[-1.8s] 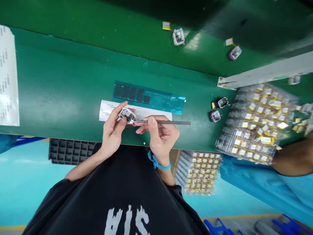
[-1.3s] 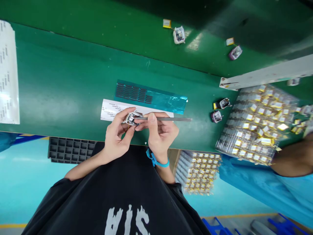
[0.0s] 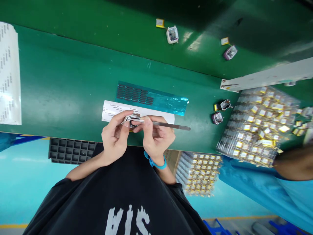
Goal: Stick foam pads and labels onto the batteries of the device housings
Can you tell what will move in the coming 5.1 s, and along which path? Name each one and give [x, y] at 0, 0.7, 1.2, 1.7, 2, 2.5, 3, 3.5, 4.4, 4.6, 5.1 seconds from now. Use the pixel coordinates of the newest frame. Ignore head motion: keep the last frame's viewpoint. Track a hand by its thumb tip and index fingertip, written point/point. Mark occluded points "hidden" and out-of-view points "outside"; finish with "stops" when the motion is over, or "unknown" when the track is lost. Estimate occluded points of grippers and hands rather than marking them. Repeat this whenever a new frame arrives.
metal tweezers: [162, 124] [150, 121] [144, 130] [145, 130] [147, 133] [146, 134] [143, 135] [180, 89] [137, 133] [135, 131] [153, 119]
white device housing with yellow battery: [134, 120] [129, 123] [130, 121] [130, 128] [128, 129] [130, 131] [128, 130] [127, 125] [127, 124] [126, 123] [130, 126]
left hand: [130, 122]/[133, 112] [130, 120]/[123, 121] [130, 120]/[135, 118] [134, 126]/[139, 123] [132, 125]/[136, 125] [131, 127]/[138, 127] [130, 128]/[136, 125] [129, 128]/[132, 117] [131, 125]/[127, 120] [131, 123]/[127, 122] [133, 124]/[131, 124]
right hand: [144, 120]/[139, 119] [135, 121]/[136, 120] [141, 123]/[132, 121] [144, 120]/[133, 118] [142, 124]/[132, 122] [143, 125]/[132, 122] [142, 127]/[132, 121] [177, 92]/[170, 78] [144, 124]/[128, 116] [142, 124]/[126, 112] [133, 120]/[132, 119]

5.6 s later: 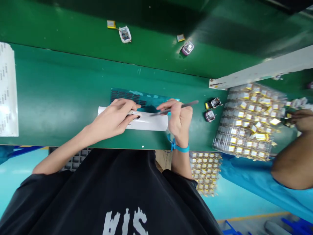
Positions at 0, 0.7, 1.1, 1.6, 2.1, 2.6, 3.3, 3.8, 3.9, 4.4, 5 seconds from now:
metal tweezers: [174, 108] [164, 106] [174, 103] [142, 111] [133, 114] [130, 119] [130, 119] [129, 119] [130, 119] [129, 119] [130, 116]
white device housing with yellow battery: [134, 116] [139, 112] [137, 115] [115, 79] [107, 80] [111, 84] [108, 84] [109, 86] [109, 86] [110, 85] [110, 82]
thin black foam strip: hidden [145, 103] [156, 79] [124, 87] [116, 94] [114, 98] [114, 98] [113, 99] [113, 99] [113, 99] hidden
left hand: [135, 115]/[135, 114] [139, 113]/[143, 109] [139, 117]/[143, 116] [118, 86]/[120, 87] [115, 89]/[103, 91] [117, 91]/[104, 95] [116, 91]/[104, 95] [115, 93]/[103, 95] [115, 93]/[104, 96] [115, 93]/[104, 97] [119, 90]/[109, 92]
right hand: [173, 102]/[155, 110] [152, 105]/[146, 103] [167, 101]/[164, 92] [137, 106]/[130, 98] [129, 112]/[120, 108] [127, 114]/[118, 111] [127, 115]/[115, 111] [127, 115]/[115, 112] [127, 115]/[115, 112] [126, 114]/[117, 111] [126, 112]/[118, 107]

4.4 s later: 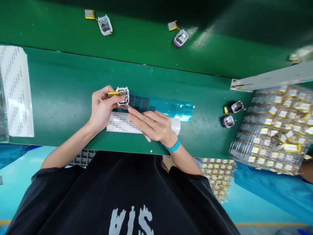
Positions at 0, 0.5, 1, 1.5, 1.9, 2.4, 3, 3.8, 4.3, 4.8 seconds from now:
metal tweezers: [139, 125] [140, 122] [145, 118] [144, 118] [148, 119] [157, 108] [149, 111] [149, 116] [150, 110] [148, 113]
white device housing with yellow battery: [123, 96] [124, 93] [124, 90] [57, 32] [21, 23] stops
white device housing with yellow battery: [105, 25] [105, 25] [105, 25] [105, 25] [86, 21] [150, 116] [137, 112] [135, 112] [134, 109] [136, 109]
left hand: [125, 97]/[114, 101] [129, 94]/[119, 96] [129, 93]/[121, 90] [70, 28]/[62, 20] [104, 37]/[90, 28] [144, 96]/[138, 84] [142, 109]/[140, 101] [141, 110]/[140, 108] [137, 108]/[138, 103] [137, 109]/[138, 104]
right hand: [137, 120]/[127, 116] [136, 117]/[128, 113] [139, 114]/[131, 109] [142, 115]/[132, 110] [140, 115]/[134, 111] [150, 106]/[155, 93] [142, 110]/[140, 107] [151, 108]/[142, 104] [152, 104]/[141, 98] [150, 106]/[139, 104]

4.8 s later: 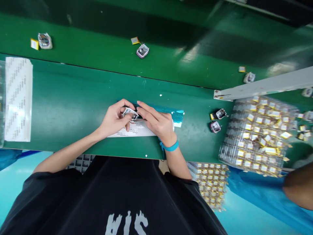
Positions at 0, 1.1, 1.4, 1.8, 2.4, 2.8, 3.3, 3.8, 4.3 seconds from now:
metal tweezers: [142, 119] [149, 109] [161, 106] [165, 126] [158, 123] [157, 123] [157, 122] [170, 121] [173, 116]
white device housing with yellow battery: [131, 114] [133, 118] [135, 122] [132, 134] [131, 133] [130, 132] [130, 131] [133, 132] [146, 124]
small white adhesive label: hidden hidden hidden hidden hidden hidden [140, 124] [147, 122] [144, 124]
left hand: [132, 115]/[133, 111] [137, 116]/[133, 114] [138, 122]/[138, 118] [134, 135]/[137, 134] [133, 134]/[137, 133] [133, 132]/[136, 130] [133, 130]/[136, 129] [134, 128]/[135, 127] [148, 133]/[152, 119]
right hand: [145, 112]/[135, 111] [134, 112]/[135, 115] [153, 104]/[144, 114] [160, 119]/[151, 132] [153, 118]/[149, 131] [153, 118]/[150, 131] [153, 117]/[146, 127] [168, 116]/[156, 123] [170, 111]/[157, 118]

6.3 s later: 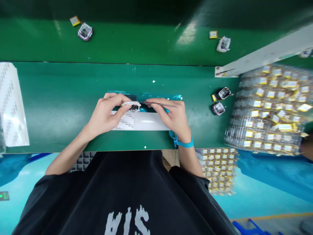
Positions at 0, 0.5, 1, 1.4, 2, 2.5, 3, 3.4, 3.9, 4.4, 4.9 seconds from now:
metal tweezers: [159, 104] [159, 106] [167, 105] [147, 111] [134, 119] [134, 115] [139, 113] [141, 112] [141, 118] [142, 119] [153, 107]
white device housing with yellow battery: [132, 106] [137, 111] [130, 121] [104, 80] [100, 82] [98, 80] [96, 76] [98, 74] [62, 39] stops
purple device housing with yellow battery: [85, 32] [85, 32] [85, 32] [85, 32] [85, 32] [85, 32] [85, 32] [85, 32] [51, 29] [63, 43] [97, 84]
thin black foam strip: hidden [142, 104] [147, 85] [127, 87] [118, 97] hidden hidden hidden hidden hidden hidden
left hand: [131, 105]/[134, 107] [136, 113]/[141, 110] [139, 122]/[144, 122] [116, 81]/[116, 84] [120, 90]/[111, 98] [122, 89]/[117, 94] [123, 88]/[117, 89] [112, 82]/[107, 76] [66, 37]/[58, 37] unknown
right hand: [152, 104]/[145, 104] [150, 107]/[144, 105] [158, 98]/[149, 90] [138, 103]/[130, 96] [127, 110]/[121, 107] [129, 109]/[120, 103] [131, 107]/[123, 100] [133, 106]/[123, 100] [132, 110]/[123, 101] [133, 109]/[124, 107] [149, 104]/[136, 100]

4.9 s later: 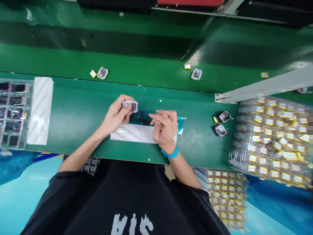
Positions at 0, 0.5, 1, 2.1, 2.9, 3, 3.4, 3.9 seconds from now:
metal tweezers: [160, 123] [147, 133] [142, 133] [142, 131] [149, 123] [148, 125] [145, 127] [148, 121]
purple device housing with yellow battery: [130, 106] [132, 114] [131, 113] [134, 114] [135, 117] stops
left hand: [136, 102]/[133, 103] [137, 116]/[141, 114] [135, 114]/[140, 114] [136, 113]/[140, 115] [143, 116]/[142, 117] [142, 115]/[142, 117] [141, 115]/[140, 120] [137, 115]/[137, 113]
right hand: [157, 120]/[147, 116] [140, 122]/[140, 118] [140, 122]/[137, 117] [148, 120]/[137, 121] [146, 116]/[141, 114] [148, 117]/[140, 113] [151, 119]/[139, 114] [155, 113]/[142, 105]

